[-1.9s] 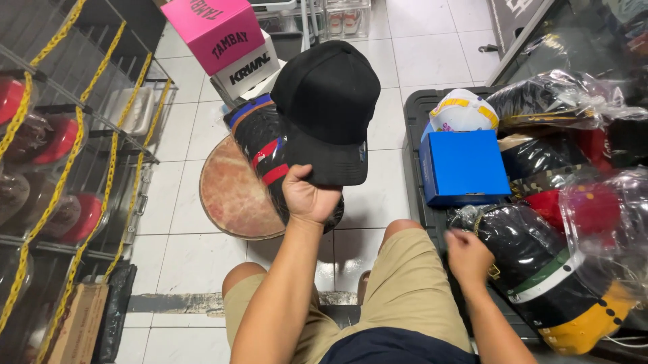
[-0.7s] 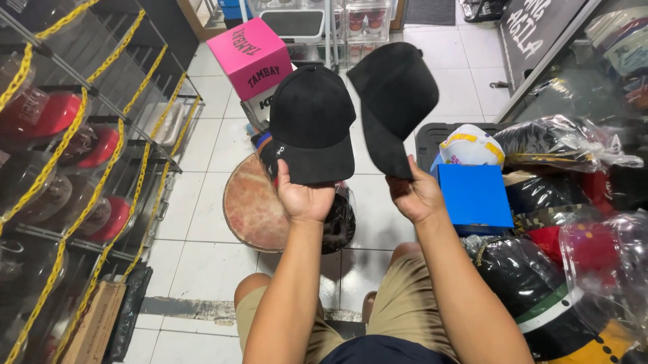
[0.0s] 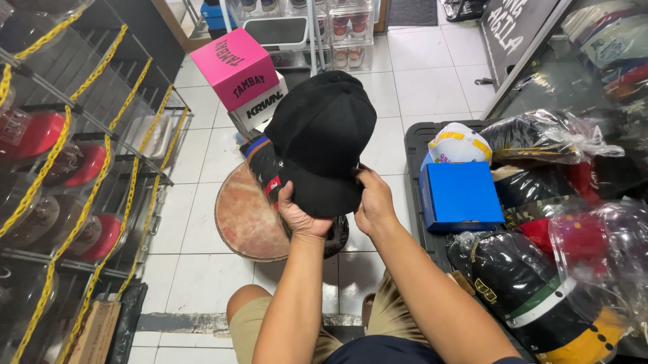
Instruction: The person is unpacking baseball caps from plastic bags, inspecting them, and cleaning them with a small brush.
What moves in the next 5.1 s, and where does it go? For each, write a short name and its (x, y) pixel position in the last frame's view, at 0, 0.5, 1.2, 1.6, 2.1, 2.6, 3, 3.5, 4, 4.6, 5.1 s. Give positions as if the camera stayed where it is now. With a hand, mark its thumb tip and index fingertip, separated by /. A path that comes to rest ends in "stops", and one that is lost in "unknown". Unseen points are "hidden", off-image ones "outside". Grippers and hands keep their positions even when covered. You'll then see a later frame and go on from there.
black baseball cap: (283, 126) (289, 131) (376, 131) hidden hidden hidden hidden hidden hidden hidden hidden
black baseball cap: (328, 142) (332, 141) (422, 152) outside outside outside outside outside outside (479, 191) (449, 221)
left hand: (290, 182)/(305, 161) (318, 187)/(306, 157) (396, 201)/(397, 180) (398, 233)/(397, 222) (378, 266)/(381, 256) (357, 281)/(360, 270) (348, 283)/(349, 274) (333, 288)/(333, 278) (405, 280)/(410, 269) (499, 227)/(480, 231) (449, 254)/(431, 269)
right hand: (352, 166)/(354, 159) (366, 164)/(374, 155) (452, 205)/(456, 187) outside outside outside outside outside outside (596, 199)/(601, 190) outside

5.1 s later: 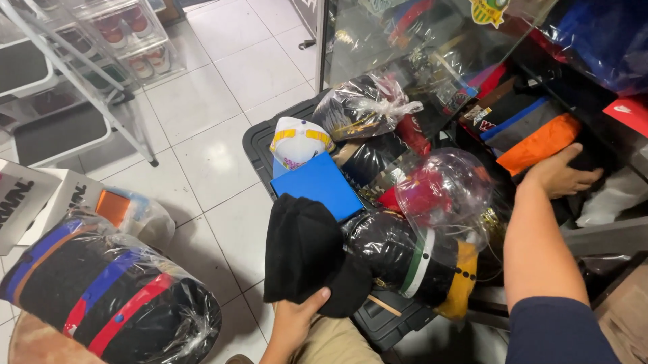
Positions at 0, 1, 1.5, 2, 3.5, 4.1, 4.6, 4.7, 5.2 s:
black baseball cap: (311, 255) (313, 265) (314, 259) (379, 227) (467, 173) (472, 169) (530, 167) (533, 166) (530, 174)
stack of black, orange and blue caps: (535, 140) (535, 131) (501, 100) (520, 116) stops
left hand: (323, 293)/(313, 320) (322, 303)/(306, 273) (326, 296)/(307, 270) (382, 264)/(359, 274) (444, 207)/(436, 190) (455, 202)/(447, 189) (490, 187)/(496, 164) (493, 184)/(498, 164) (492, 181)/(497, 175)
right hand: (582, 146)/(602, 168) (568, 134)/(599, 163) (527, 105)/(551, 116) (622, 150)/(626, 149) (601, 168)/(601, 166) (590, 163)/(625, 163) (612, 146)/(606, 159) (612, 153)/(605, 164) (620, 150)/(610, 155)

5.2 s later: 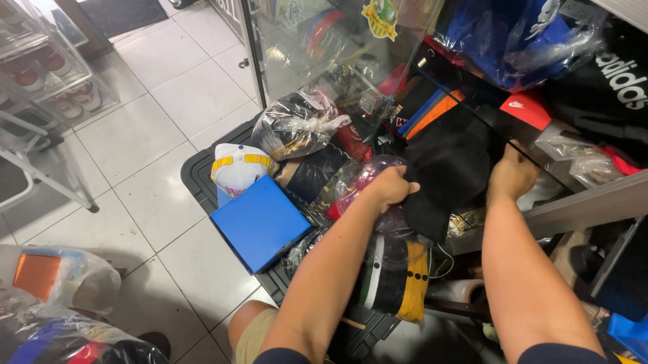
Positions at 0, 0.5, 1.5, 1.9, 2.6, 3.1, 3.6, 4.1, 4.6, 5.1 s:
black baseball cap: (449, 174) (458, 167) (465, 150) (457, 140) (462, 178) (462, 178) hidden hidden hidden hidden
blue Tambay cap box: (260, 223) (260, 223) (260, 223) (260, 223) (260, 223) (260, 223) (264, 228) (262, 224) (263, 230) (241, 226)
left hand: (415, 187)/(420, 180) (437, 182)/(435, 170) (358, 347)/(362, 326) outside/(294, 350) outside outside outside outside (272, 272)/(249, 267) (243, 305)/(200, 309)
right hand: (515, 143)/(511, 147) (519, 141)/(519, 157) (488, 159)/(514, 137) (446, 135)/(497, 136) (293, 217)/(293, 194) outside/(237, 335) (269, 243)/(301, 215) (263, 243)/(301, 208) (277, 252)/(304, 219) (242, 256)/(253, 249)

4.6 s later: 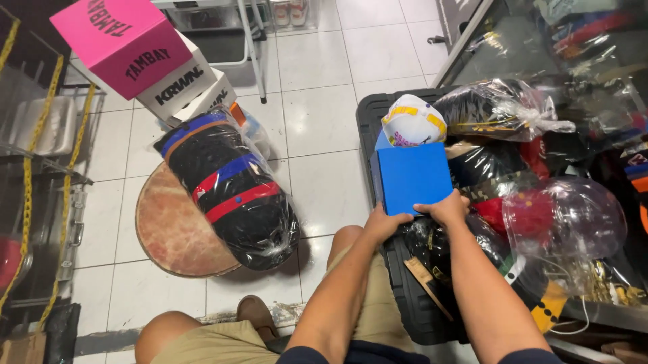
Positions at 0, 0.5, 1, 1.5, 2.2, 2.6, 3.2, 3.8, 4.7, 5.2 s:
blue Tambay cap box: (412, 179) (430, 162) (115, 276) (134, 267) (116, 278) (105, 279) (83, 299) outside outside (26, 344)
multicolored cap with yellow brim: hidden hidden hidden hidden hidden hidden (177, 266) (164, 283) (167, 300) (306, 248)
left hand: (416, 215)/(384, 202) (438, 217)/(404, 199) (172, 327)/(101, 319) (170, 296)/(133, 270) (87, 290)/(96, 262) (51, 290)/(82, 273) (25, 307)/(54, 284) (2, 299)/(37, 277) (8, 310)/(38, 283) (185, 340)/(181, 308)
right hand: (416, 204)/(452, 191) (407, 186)/(407, 188) (197, 263)/(203, 220) (155, 290)/(196, 232) (163, 289)/(203, 236) (184, 285)/(215, 244) (186, 285)/(206, 287) (155, 270)/(172, 251) (178, 330)/(189, 326) (355, 262)/(347, 239)

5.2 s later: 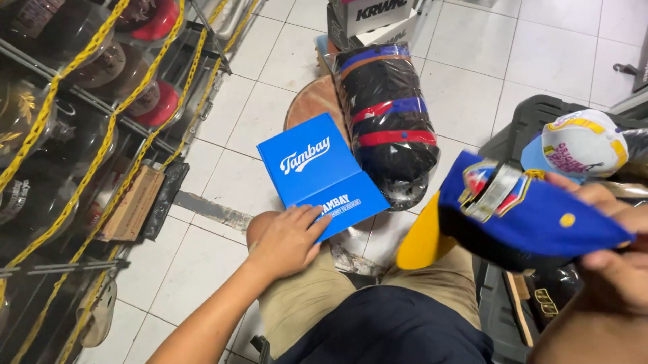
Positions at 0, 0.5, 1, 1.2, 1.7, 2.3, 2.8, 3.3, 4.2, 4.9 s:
blue Tambay cap box: (319, 174) (314, 148) stops
multicolored cap with yellow brim: (506, 217) (465, 181) (425, 159) (419, 152) (426, 184) (420, 167) (425, 175) (417, 159) (413, 151) (415, 136)
left hand: (318, 241)/(326, 213) (344, 213)/(358, 174) (374, 171)/(396, 156) (370, 172)/(393, 152) (429, 201)/(421, 177) (376, 154)/(371, 151) (412, 174)/(402, 162) (395, 169)/(409, 157) (345, 170)/(368, 149) (344, 162)/(371, 135)
right hand: (585, 256)/(597, 229) (547, 157)/(538, 144) (498, 161)/(517, 150) (433, 221)/(446, 194) (461, 204)/(459, 196) (473, 192)/(466, 179) (459, 197)/(453, 185) (465, 196)/(467, 182) (410, 209)/(410, 194) (527, 260)/(533, 256)

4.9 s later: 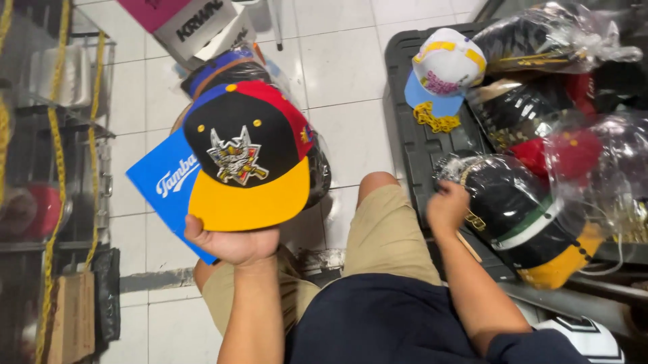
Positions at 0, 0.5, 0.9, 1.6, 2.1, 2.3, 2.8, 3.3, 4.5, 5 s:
multicolored cap with yellow brim: (246, 154) (233, 142) (259, 145) (242, 148) (233, 149) (234, 152) (247, 174) (239, 175) (216, 164) (216, 167)
small wooden brush: (469, 248) (447, 220) (382, 159) (366, 148) (221, 218) (224, 226) (291, 126) (273, 154) (295, 203) (342, 137)
left hand: (185, 214)/(203, 172) (184, 206)/(200, 163) (205, 206)/(219, 164) (201, 217)/(210, 173) (249, 228)/(245, 186) (227, 234)/(237, 197) (211, 233)/(218, 189) (192, 240)/(204, 191) (150, 244)/(172, 193) (137, 244)/(168, 192)
right hand: (435, 192)/(438, 187) (453, 237)/(456, 231) (389, 159)/(391, 160) (382, 153)/(386, 142) (258, 211)/(254, 195) (270, 214)/(265, 195) (327, 123)/(319, 117) (313, 138)/(311, 125) (316, 201)/(321, 185) (361, 145)/(363, 137)

